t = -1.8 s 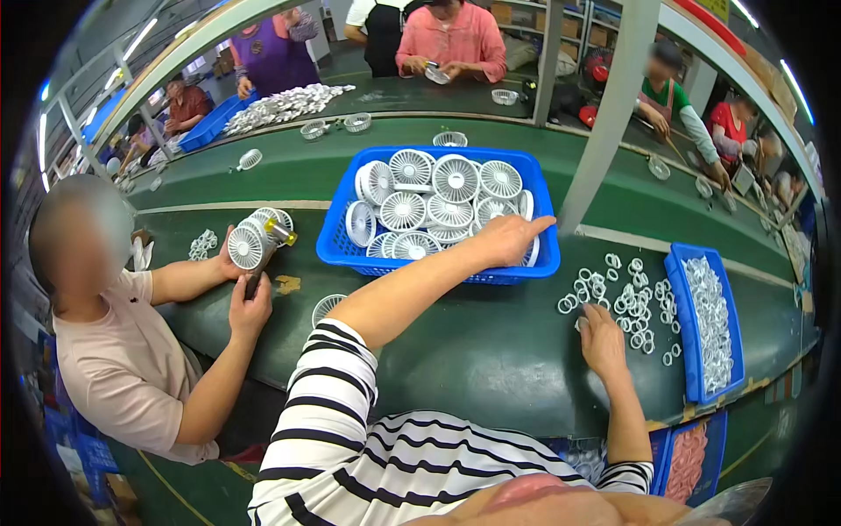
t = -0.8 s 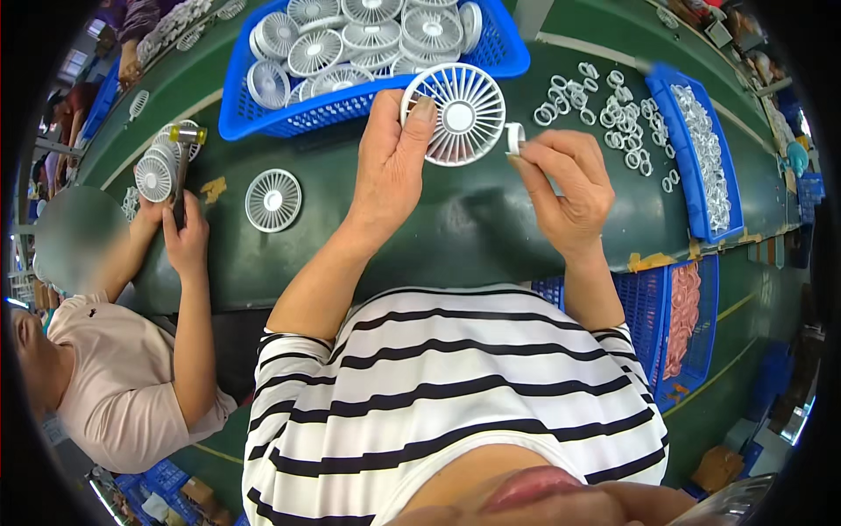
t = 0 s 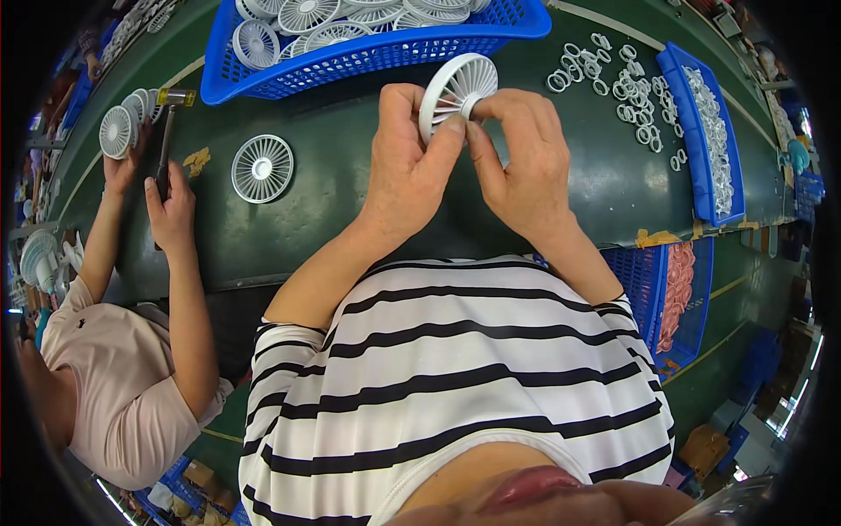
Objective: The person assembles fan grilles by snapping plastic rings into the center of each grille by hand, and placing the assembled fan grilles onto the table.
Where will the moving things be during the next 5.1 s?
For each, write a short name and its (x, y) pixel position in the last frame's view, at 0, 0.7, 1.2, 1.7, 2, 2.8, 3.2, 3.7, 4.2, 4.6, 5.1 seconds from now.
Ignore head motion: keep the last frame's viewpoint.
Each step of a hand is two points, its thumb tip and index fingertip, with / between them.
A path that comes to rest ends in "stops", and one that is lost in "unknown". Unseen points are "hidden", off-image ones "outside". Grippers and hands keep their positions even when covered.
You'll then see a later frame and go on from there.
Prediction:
white round fan grille: (457, 97) (407, 118) (203, 179) stops
white round fan grille: hidden hidden hidden hidden outside (488, 102) (486, 131) (427, 122) (375, 126) (333, 131) (333, 131)
small white plastic ring: (470, 107) hidden hidden (322, 139) stops
small white plastic ring: hidden hidden (546, 96) (545, 91) (546, 90) (491, 108) (483, 130) (431, 127) (376, 128) (332, 131) (332, 131)
left hand: (453, 121)/(430, 104) (410, 146)/(404, 107) (388, 38)/(384, 16) (443, 7)/outside outside (474, 121)/(463, 93) (469, 128)/(465, 91) (428, 144)/(424, 109) (349, 75)/(346, 53) (361, 29)/(347, 22) outside
right hand: (470, 133)/(476, 120) (516, 103)/(526, 76) (543, 104)/(551, 105) (542, 102)/(547, 102) (542, 105)/(549, 102) (494, 130)/(503, 125) (491, 148)/(498, 120) (549, 84)/(557, 71) (536, 104)/(539, 107) (554, 87)/(555, 87) (551, 119)/(556, 110)

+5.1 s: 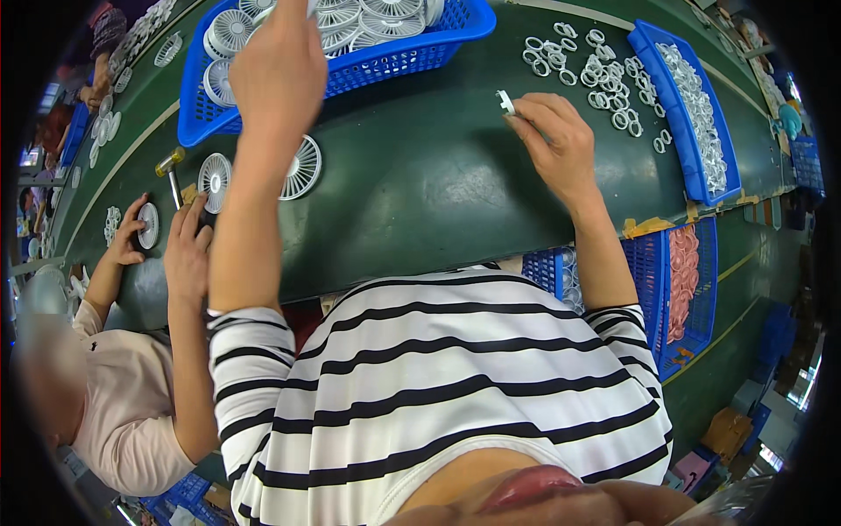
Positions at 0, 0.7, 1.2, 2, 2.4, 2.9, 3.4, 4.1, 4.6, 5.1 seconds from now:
white round fan grille: (311, 11) (427, 129) (433, 125) (432, 135) (431, 132) (441, 164) (447, 166) (449, 161) (436, 164) (440, 187)
small white plastic ring: (506, 103) (434, 130) (437, 126) (437, 134) (440, 135) (441, 162) (450, 162) (457, 164) (443, 162) (443, 187)
left hand: (324, 8)/(302, 3) (402, 124)/(403, 121) (412, 143)/(416, 109) (408, 128)/(422, 119) (424, 145)/(416, 131) (433, 149)/(435, 124) (431, 149)/(443, 134) (453, 173)/(440, 132) (429, 151)/(429, 131) (441, 172)/(440, 151)
right hand: (514, 119)/(517, 108) (435, 146)/(445, 138) (441, 141)/(448, 127) (453, 151)/(462, 145) (450, 152)/(450, 144) (458, 172)/(455, 148) (450, 183)/(462, 154) (462, 157)/(457, 130) (442, 181)/(446, 155) (449, 210)/(449, 185)

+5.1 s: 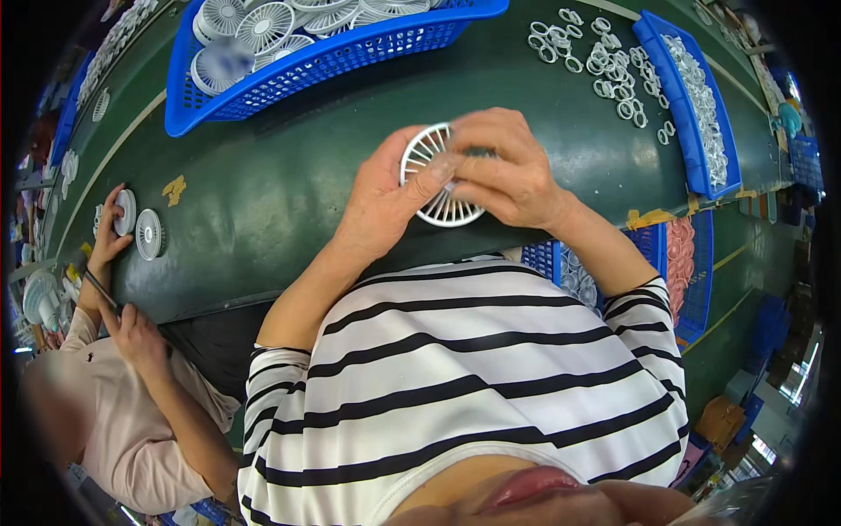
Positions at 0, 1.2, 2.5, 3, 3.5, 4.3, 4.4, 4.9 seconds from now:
white round fan grille: (444, 175) (141, 261) (141, 261) (141, 261) hidden hidden hidden hidden
white round fan grille: hidden hidden (438, 113) (429, 118) (425, 167) (268, 158) stops
small white plastic ring: (448, 175) hidden (141, 261) (141, 261) hidden hidden hidden hidden
small white plastic ring: hidden hidden (450, 114) (441, 115) (431, 167) (290, 157) (266, 158) (266, 158)
left hand: (446, 160)/(443, 136) (282, 140)/(270, 119) (412, 103)/(423, 93) (429, 131)/(412, 103) (430, 163)/(419, 137) (334, 16)/outside outside outside
right hand: (453, 199)/(454, 173) (524, 70)/(533, 75) (462, 136)/(467, 127) (456, 137)/(460, 110) (447, 183)/(448, 149) (548, 77)/(553, 70) (537, 78)/(544, 72) (533, 82)/(539, 78)

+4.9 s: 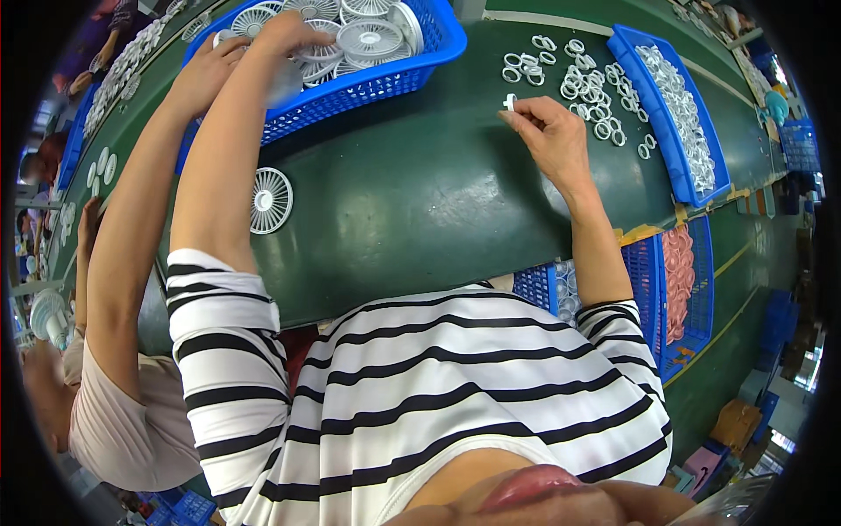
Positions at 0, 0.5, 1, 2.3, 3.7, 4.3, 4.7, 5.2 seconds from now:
white round fan grille: (317, 39) (402, 120) (404, 148) (237, 218) stops
white round fan grille: hidden hidden hidden hidden (389, 147) (435, 191) (440, 183) (348, 149)
small white plastic ring: (510, 103) (470, 134) (421, 144) hidden (275, 196) stops
small white plastic ring: hidden hidden hidden (500, 97) (406, 140) (440, 192) (443, 183) (396, 182)
left hand: (330, 42)/(300, 33) (383, 117)/(386, 115) (408, 168)/(393, 140) (318, 123)/(315, 94) (388, 158)/(381, 133) (430, 187)/(423, 142) (437, 189)/(423, 147) (350, 175)/(339, 140)
right hand: (508, 116)/(515, 111) (471, 158)/(479, 146) (423, 162)/(435, 156) (497, 93)/(511, 96) (407, 156)/(420, 155) (441, 199)/(421, 172) (444, 176)/(434, 127) (483, 66)/(508, 54)

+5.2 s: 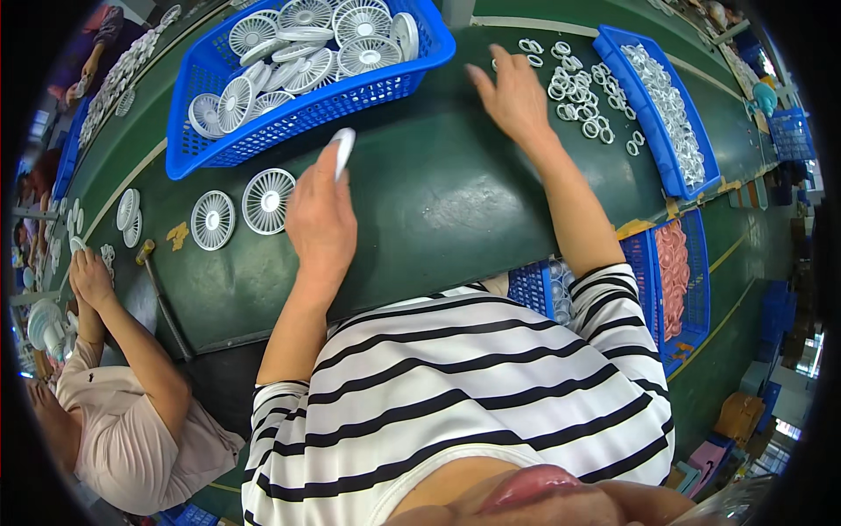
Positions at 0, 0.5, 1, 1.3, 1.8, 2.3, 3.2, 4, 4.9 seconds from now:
white round fan grille: (342, 153) (298, 190) stops
white round fan grille: (369, 57) (369, 57) (368, 31) (385, 85) (412, 144) (418, 166) (323, 163) (307, 185) (307, 185)
small white plastic ring: (389, 184) (344, 186) (300, 189) stops
small white plastic ring: hidden (483, 94) (482, 61) (481, 95) (426, 141) (428, 164) hidden (307, 185) (307, 185)
small white plastic ring: hidden hidden hidden hidden (543, 131) (543, 131) (534, 136) (534, 138) (435, 164)
left hand: (343, 180)/(332, 145) (347, 83)/(343, 60) (368, 42)/(365, 28) (361, 79)/(372, 68) (398, 146)/(393, 114) (402, 158)/(405, 138) (329, 184)/(315, 151) (360, 68)/(362, 37) (411, 153)/(409, 143)
right hand: (470, 70)/(494, 57) (480, 96)/(490, 93) (482, 71)/(488, 68) (468, 113)/(483, 105) (426, 160)/(436, 155) (429, 176)/(435, 149) (530, 149)/(540, 144) (532, 144)/(539, 141) (449, 183)/(445, 169)

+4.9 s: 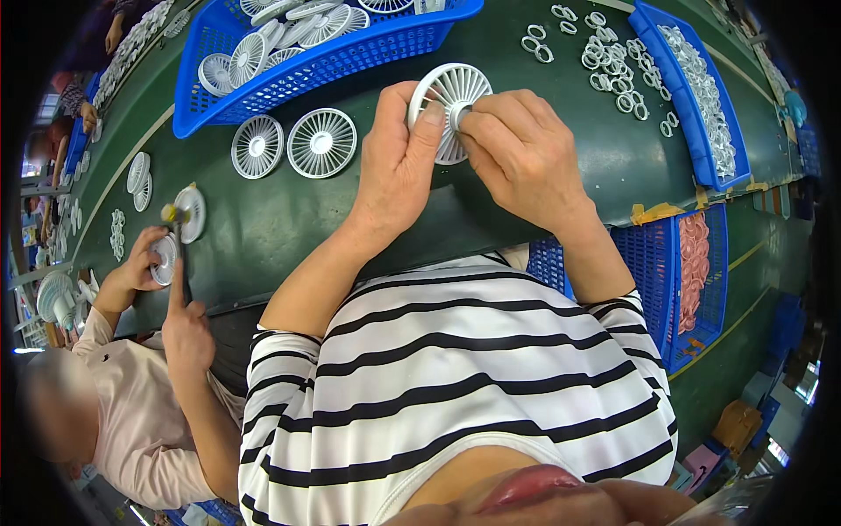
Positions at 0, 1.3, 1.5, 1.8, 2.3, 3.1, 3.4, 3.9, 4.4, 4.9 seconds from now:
white round fan grille: (451, 113) (332, 125) (325, 127) (314, 130) (289, 138) (289, 138) (289, 138) hidden hidden hidden
white round fan grille: hidden hidden hidden hidden hidden (445, 107) (445, 105) (445, 150) (448, 146) (421, 147)
small white plastic ring: (461, 117) hidden hidden hidden hidden (296, 150) (296, 150) hidden hidden hidden
small white plastic ring: hidden (529, 74) (537, 72) (550, 67) (553, 65) (458, 108) (456, 111) (454, 127) (451, 144) (426, 148)
left hand: (435, 105)/(433, 97) (342, 151)/(339, 121) (344, 124)/(327, 107) outside outside (439, 120)/(429, 99) (442, 129)/(424, 116) (433, 144)/(434, 115) (440, 152)/(436, 118) (414, 160)/(406, 124)
right hand: (474, 141)/(471, 126) (532, 75)/(543, 80) (537, 72)/(545, 76) (553, 58)/(554, 73) (553, 75)/(562, 74) (464, 126)/(469, 118) (459, 130)/(465, 120) (451, 164)/(450, 131) (460, 145)/(461, 105) (455, 154)/(470, 107)

